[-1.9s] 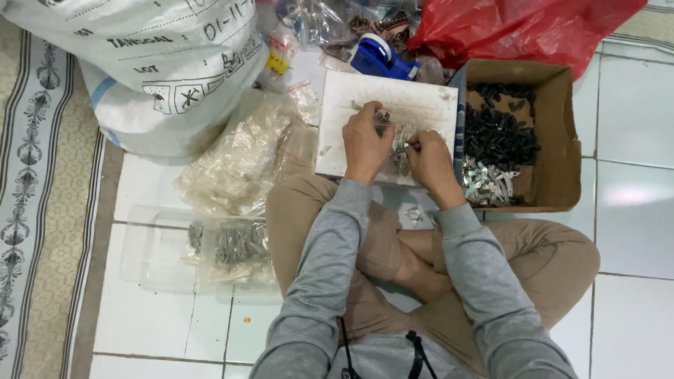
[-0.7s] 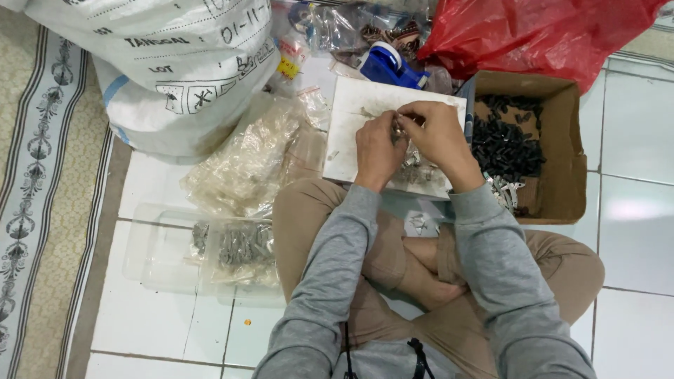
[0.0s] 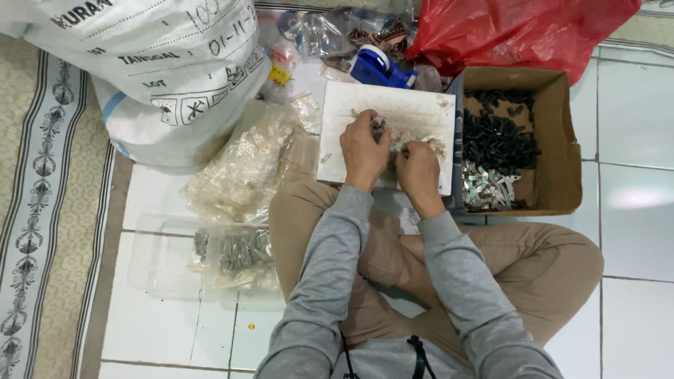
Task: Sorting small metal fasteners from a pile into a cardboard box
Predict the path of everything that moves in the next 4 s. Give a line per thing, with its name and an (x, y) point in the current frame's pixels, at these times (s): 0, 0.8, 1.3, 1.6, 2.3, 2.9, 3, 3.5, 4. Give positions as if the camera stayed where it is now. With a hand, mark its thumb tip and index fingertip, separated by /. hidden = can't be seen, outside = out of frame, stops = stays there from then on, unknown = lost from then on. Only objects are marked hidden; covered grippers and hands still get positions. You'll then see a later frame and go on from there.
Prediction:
small clear bag filled with metal clips: (378, 127) (385, 127) (368, 125) (369, 126) (383, 129) (379, 128) (379, 130) (379, 129) (398, 143)
left hand: (390, 134)/(377, 115) (395, 137)/(383, 116) (381, 129)/(365, 113) (382, 130)/(367, 113) (394, 133)/(382, 116) (395, 134)/(379, 117) (394, 134)/(380, 118) (392, 130)/(378, 116) (413, 152)/(404, 124)
right hand: (401, 155)/(403, 152) (403, 122)/(397, 115) (387, 154)/(396, 146) (387, 147)/(387, 146) (397, 125)/(393, 120) (423, 180)/(425, 171) (420, 178)/(419, 173) (416, 165)/(417, 155) (405, 137)/(406, 132)

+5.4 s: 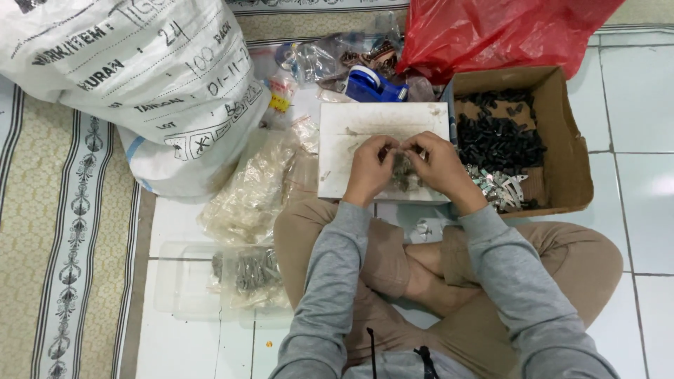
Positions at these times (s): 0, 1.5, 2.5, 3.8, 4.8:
small clear bag filled with metal clips: (401, 164) (400, 159) (400, 155) (212, 242) (205, 263)
left hand: (391, 150)/(398, 143) (388, 152)/(387, 147) (389, 152)/(385, 154) (204, 259)/(201, 261) (302, 251)/(286, 243)
right hand: (408, 150)/(403, 146) (391, 175)/(395, 145) (405, 157)/(415, 141) (214, 235)/(216, 217) (431, 231)/(438, 231)

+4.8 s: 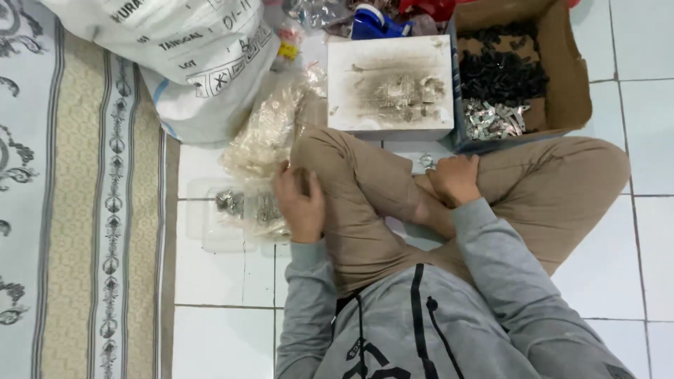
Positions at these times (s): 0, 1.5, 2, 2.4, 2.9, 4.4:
few loose silver metal clips: (427, 161) (411, 167) (422, 157) hidden hidden hidden
left hand: (314, 173)/(300, 166) (348, 195)/(314, 172) (345, 184)/(319, 163) (345, 173)/(320, 155) (352, 166)/(325, 146) (472, 130)/(470, 134)
right hand: (436, 173)/(443, 174) (409, 169)/(410, 159) (421, 162)/(432, 159) (463, 173)/(462, 176) (511, 175)/(513, 182) (499, 134)/(485, 129)

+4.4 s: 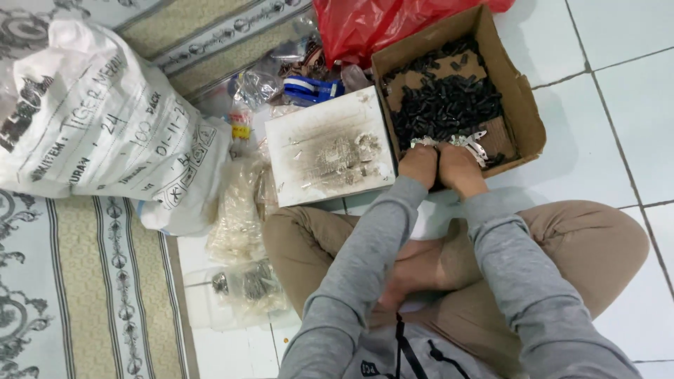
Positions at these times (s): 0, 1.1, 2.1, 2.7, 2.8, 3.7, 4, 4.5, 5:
handful of silver metal clips: (435, 147) (436, 147) (326, 150) (332, 151) stops
handful of silver metal clips: hidden hidden hidden (426, 149) (426, 153) (442, 148) (437, 149) (340, 147) (332, 146)
left hand: (424, 155)/(424, 158) (425, 150)/(427, 141) (280, 157)/(275, 150) (301, 160)/(272, 154) (308, 165)/(278, 155) (429, 155)/(431, 157) (425, 158)/(425, 163) (327, 156)/(329, 152) (307, 160)/(301, 141)
right hand: (448, 158)/(437, 152) (433, 156)/(432, 145) (335, 138)/(323, 134) (425, 170)/(432, 160) (425, 171)/(434, 163) (450, 159)/(441, 155) (445, 159)/(436, 151) (342, 150)/(342, 144) (343, 136)/(333, 128)

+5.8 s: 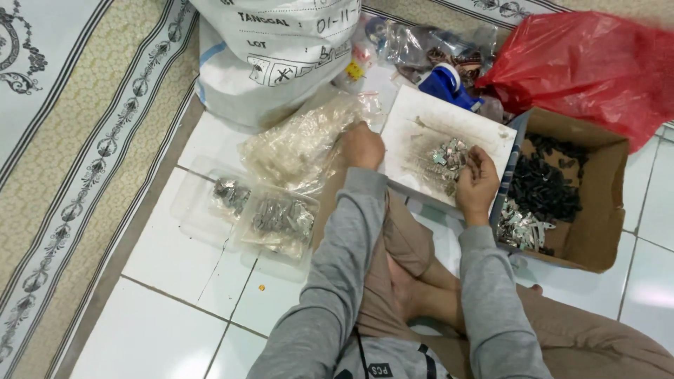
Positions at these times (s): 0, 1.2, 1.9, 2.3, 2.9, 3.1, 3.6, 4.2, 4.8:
small clear plastic bag: hidden (366, 139) (424, 174) (442, 192) (433, 188) (436, 185) (438, 183) (442, 184) (443, 179)
left hand: (368, 136)/(366, 131) (362, 129)/(356, 137) (419, 161)/(420, 168) (451, 182)/(446, 176) (438, 178)/(434, 176) (438, 181)/(433, 181) (438, 180)/(440, 173) (446, 197)/(458, 166) (452, 193)/(458, 169)
right hand: (466, 169)/(475, 148) (477, 169)/(483, 149) (439, 173)/(437, 171) (441, 186)/(443, 175) (436, 188)/(436, 175) (447, 180)/(449, 171) (443, 185)/(448, 168) (448, 181)/(448, 173) (458, 174)/(454, 172)

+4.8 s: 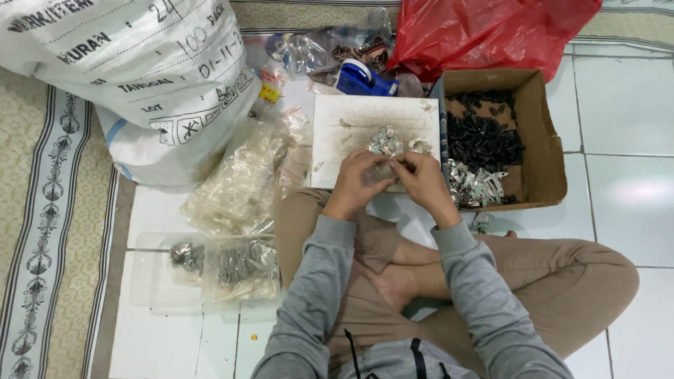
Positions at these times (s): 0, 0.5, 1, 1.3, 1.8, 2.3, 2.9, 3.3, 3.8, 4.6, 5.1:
small clear plastic bag: (380, 172) (357, 151) (357, 151) (359, 150) (360, 150) (358, 150) (352, 147) (356, 148) stops
left hand: (393, 182)/(389, 158) (370, 154)/(364, 134) (368, 155)/(362, 135) (369, 155)/(363, 136) (374, 155)/(366, 134) (372, 152)/(364, 133) (370, 147)/(359, 129) (372, 147)/(362, 131) (372, 149)/(361, 131) stops
right hand: (393, 162)/(388, 161) (404, 155)/(409, 141) (383, 154)/(377, 143) (387, 147)/(380, 142) (388, 130)/(391, 114) (370, 135)/(376, 121) (396, 154)/(407, 131) (369, 154)/(372, 145) (386, 157)/(391, 140) (402, 136)/(398, 126) (377, 128)/(376, 116)

